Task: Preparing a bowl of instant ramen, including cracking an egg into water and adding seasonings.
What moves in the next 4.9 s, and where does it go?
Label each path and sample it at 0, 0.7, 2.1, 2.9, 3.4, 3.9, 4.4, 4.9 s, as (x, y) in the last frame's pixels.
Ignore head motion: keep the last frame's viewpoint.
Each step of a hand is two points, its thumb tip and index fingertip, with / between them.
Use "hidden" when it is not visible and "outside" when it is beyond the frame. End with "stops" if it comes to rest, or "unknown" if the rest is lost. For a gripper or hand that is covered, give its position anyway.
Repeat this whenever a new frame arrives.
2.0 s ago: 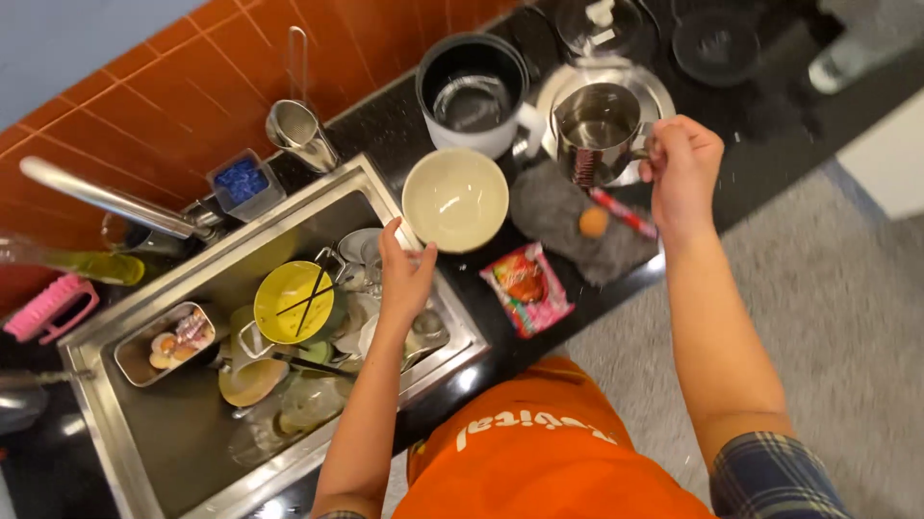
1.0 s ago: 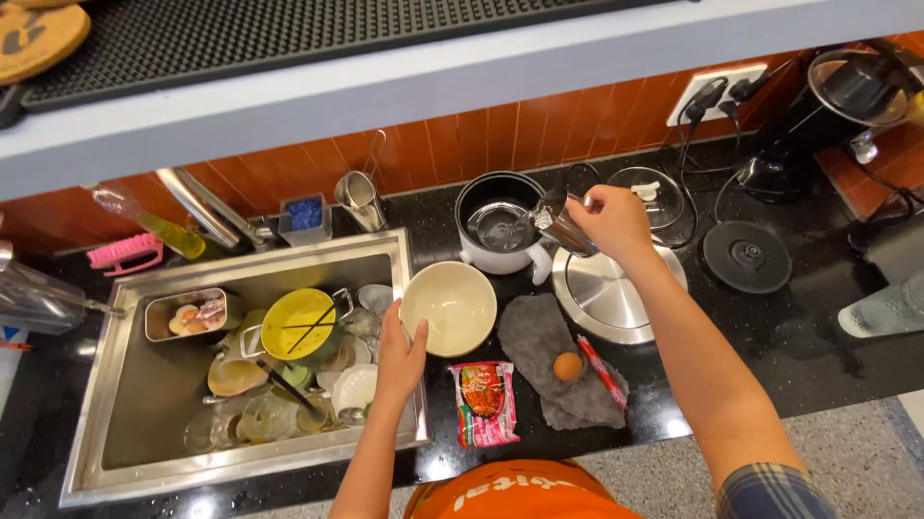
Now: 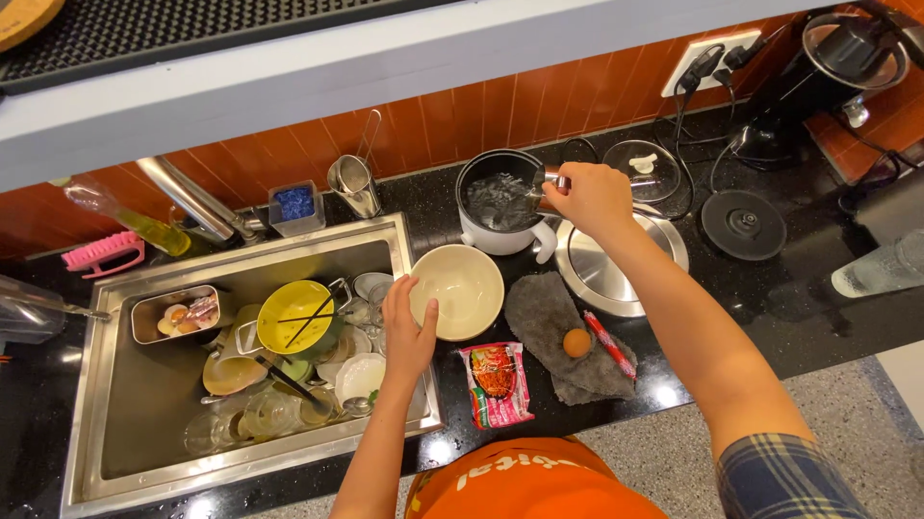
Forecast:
steel pitcher: (550, 189) (558, 165) (708, 319) (698, 361) stops
brown egg: (577, 342) (577, 342) (593, 324) (598, 287) (534, 257) (472, 185) (470, 196) (466, 200)
left hand: (433, 302)/(416, 279) (441, 298)/(425, 274) (598, 344)/(594, 304) (602, 304)/(587, 271) (523, 264)/(518, 244) (413, 212)/(415, 195) (418, 214)/(427, 205) (421, 215)/(427, 205)
right hand: (547, 186)/(565, 191) (528, 203)/(546, 210) (765, 339)/(758, 347) (738, 318)/(745, 284) (552, 277)/(536, 239) (479, 203)/(467, 174) (477, 199)/(475, 199) (474, 199)/(464, 190)

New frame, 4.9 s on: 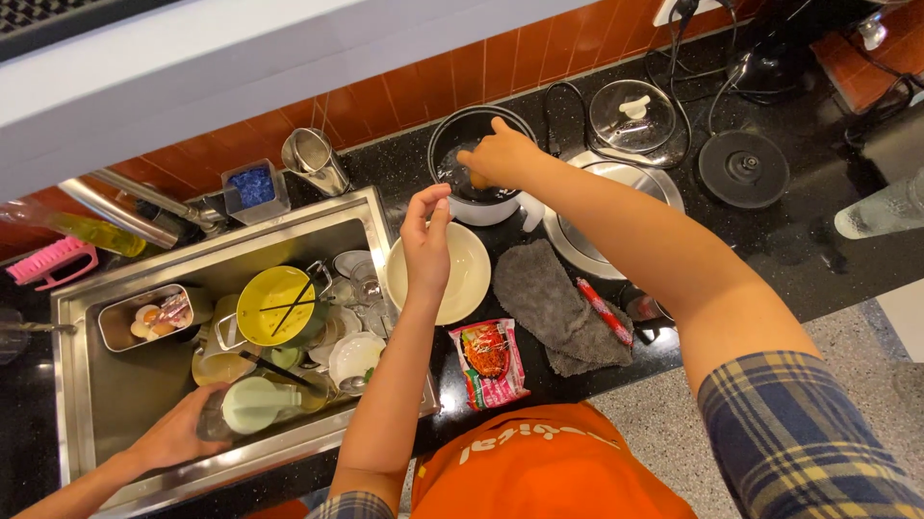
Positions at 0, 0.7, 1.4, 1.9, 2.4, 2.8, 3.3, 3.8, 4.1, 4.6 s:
brown egg: (478, 177) (538, 190) stops
white electric pot: (476, 164) (476, 164) (476, 164) (499, 193) (522, 191) (521, 191) (523, 193) (532, 188) (542, 182) (560, 179)
black power cord: (553, 98) (576, 125) (598, 149) (624, 141) (654, 138) (675, 136) (697, 135) (716, 126) (738, 125) (753, 122)
left hand: (443, 203)/(448, 190) (474, 234)/(467, 229) (562, 261)/(545, 245) (583, 231)/(572, 242) (610, 227)/(589, 240) (600, 233)/(588, 243) (599, 229)/(589, 239) (596, 229)/(587, 246) (598, 226)/(586, 244) (630, 238)/(590, 242)
right hand: (489, 177)/(477, 168) (599, 252)/(600, 247) (605, 174)/(592, 165) (592, 179)/(585, 169) (595, 190)/(588, 183) (596, 191)/(586, 183) (592, 198)/(589, 190) (595, 197)/(584, 191) (603, 195)/(591, 186) (635, 182)/(634, 174)

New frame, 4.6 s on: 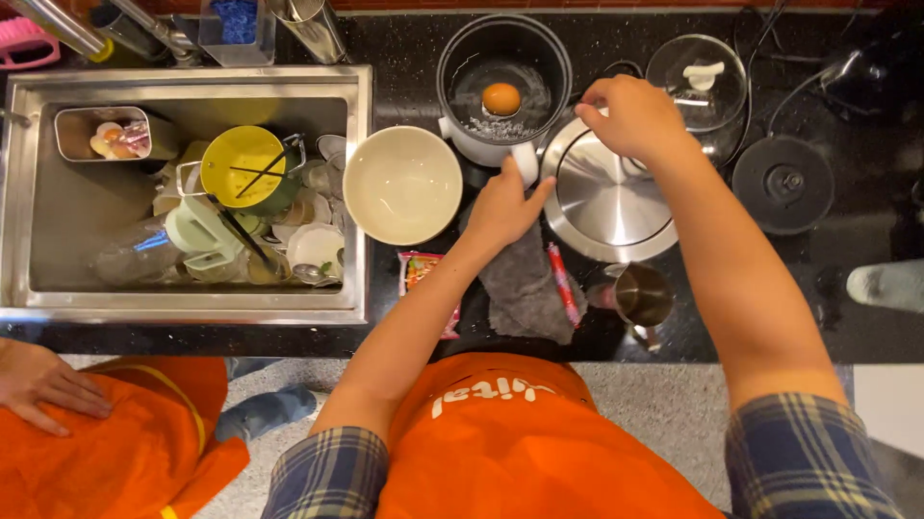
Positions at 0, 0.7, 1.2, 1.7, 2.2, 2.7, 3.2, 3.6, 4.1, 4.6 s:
white electric pot: (504, 89) (476, 57) (475, 61) (481, 61) (481, 68) (480, 70) (485, 100) stops
cream bowl: (403, 185) (403, 185) (403, 185) (403, 185) (403, 185) (403, 185) (403, 185) (416, 173) (343, 182) (462, 314)
pink ramen packet: (426, 288) (426, 288) (426, 288) (426, 288) (426, 288) (426, 288) (426, 288) (441, 279) (427, 281) (488, 393)
black power cord: (614, 68) (401, 79) stops
left hand: (550, 179)/(515, 173) (437, 102)/(431, 105) (436, 120)/(422, 106) (441, 111)/(422, 106) (447, 119)/(424, 102) (451, 128)/(434, 112) (431, 107)/(423, 93) (382, 190)/(383, 151) (310, 216)/(308, 181) (387, 344)/(379, 285)
right hand: (582, 113)/(589, 103) (503, 144)/(527, 153) (511, 139)/(531, 145) (512, 161)/(526, 149) (523, 141)/(544, 123) (526, 139)/(541, 123) (526, 169)/(554, 155) (441, 299)/(476, 283) (417, 312)/(460, 282) (506, 418)/(505, 373)

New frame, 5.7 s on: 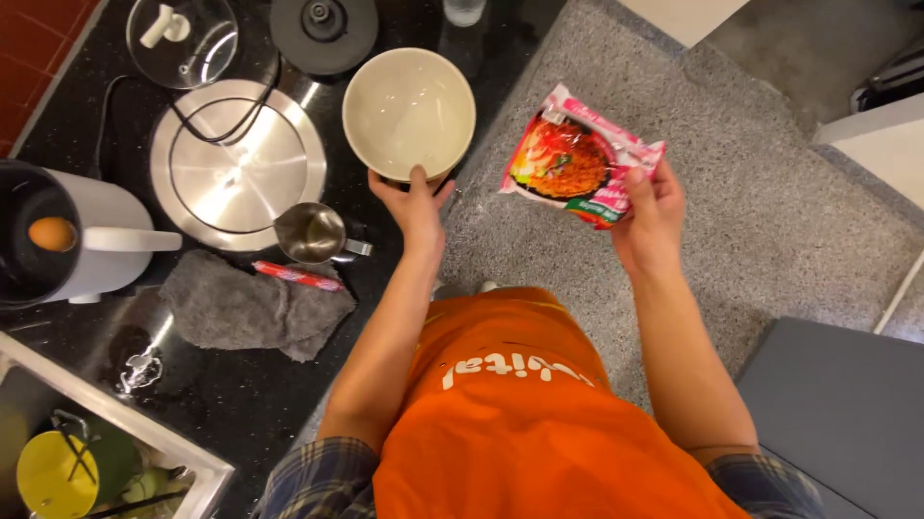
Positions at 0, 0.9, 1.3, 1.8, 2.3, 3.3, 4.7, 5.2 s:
cream bowl: (409, 115) (609, 93) stops
pink ramen packet: (580, 159) (601, 161) (591, 137) (651, 152) (642, 158) (626, 191) (544, 41) (509, 60)
dry noodle block: hidden hidden hidden hidden hidden hidden (589, 1) (531, 44)
left hand: (418, 170)/(377, 162) (601, 164)/(577, 138) (566, 151)/(551, 130) (605, 169)/(635, 134) (647, 166)/(632, 153) (625, 214)/(622, 204) (523, 54)/(503, 63) (454, 58)/(471, 56)
right hand: (634, 172)/(630, 148) (610, 118)/(597, 128) (633, 108)/(615, 81) (650, 80)/(624, 104) (629, 79)/(616, 99) (644, 196)/(655, 176) (572, 79)/(559, 58) (597, 72)/(584, 58)

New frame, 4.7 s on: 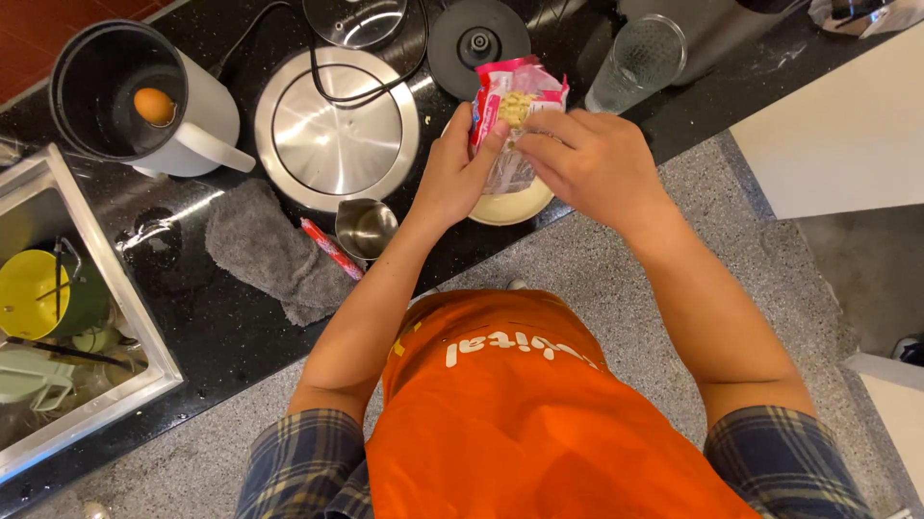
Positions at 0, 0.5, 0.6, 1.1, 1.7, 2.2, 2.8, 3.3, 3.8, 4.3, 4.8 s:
pink ramen packet: (517, 123) (491, 124) (492, 121) (488, 136) (491, 138) (507, 150) (424, 92) (468, 113) (479, 104) (495, 129) (494, 133)
dry noodle block: (514, 110) (485, 120) (484, 117) (493, 130) (503, 128) (527, 77) (533, 124) (520, 158) (511, 183) stops
foil seasoning sachets: hidden hidden hidden hidden hidden hidden hidden hidden hidden (496, 143) (535, 109)
left hand: (503, 125)/(488, 125) (451, 103)/(468, 107) (446, 101)/(465, 106) (462, 117)/(482, 132) (459, 118)/(481, 120) (451, 116)/(479, 108) (371, 104)/(403, 75) (421, 121)/(458, 103) (427, 118)/(456, 109) (448, 146)/(472, 146) (418, 138)/(458, 114)
right hand: (531, 161)/(524, 141) (557, 165)/(550, 149) (559, 152)/(554, 137) (497, 164)/(495, 85) (505, 149)/(510, 96) (535, 63)/(535, 31) (533, 139)/(548, 110) (529, 201)/(524, 177) (531, 152)/(534, 137) (510, 170)/(502, 117) (528, 113)/(530, 96)

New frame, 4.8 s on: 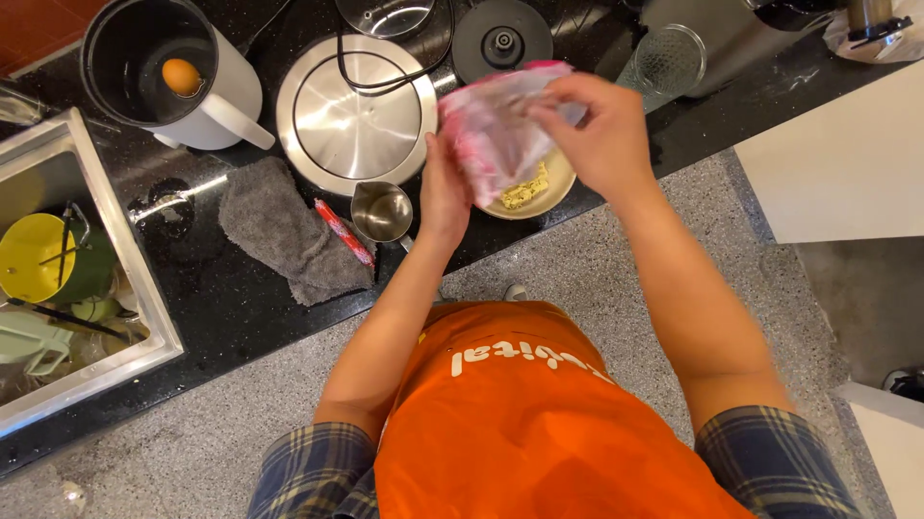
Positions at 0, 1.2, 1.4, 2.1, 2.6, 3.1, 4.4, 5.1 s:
pink ramen packet: (500, 133) (469, 89) (351, 86) (428, 135) hidden hidden hidden hidden
foil seasoning sachets: (543, 110) (595, 87) (559, 80) (537, 94) (564, 99) (428, 233) outside outside
round steel swing lid: (357, 112) (357, 112) (357, 112) (404, 88) (393, 90) (358, 152) hidden hidden
left hand: (423, 134)/(464, 112) (439, 151)/(428, 104) (339, 137)/(331, 106) (415, 155)/(403, 145) (416, 143)/(412, 140) (314, 283)/(343, 267) outside outside
right hand: (536, 113)/(539, 96) (602, 97)/(605, 85) (567, 91)/(570, 79) (546, 105)/(552, 98) (566, 112)/(580, 104) (439, 239)/(444, 210) outside outside

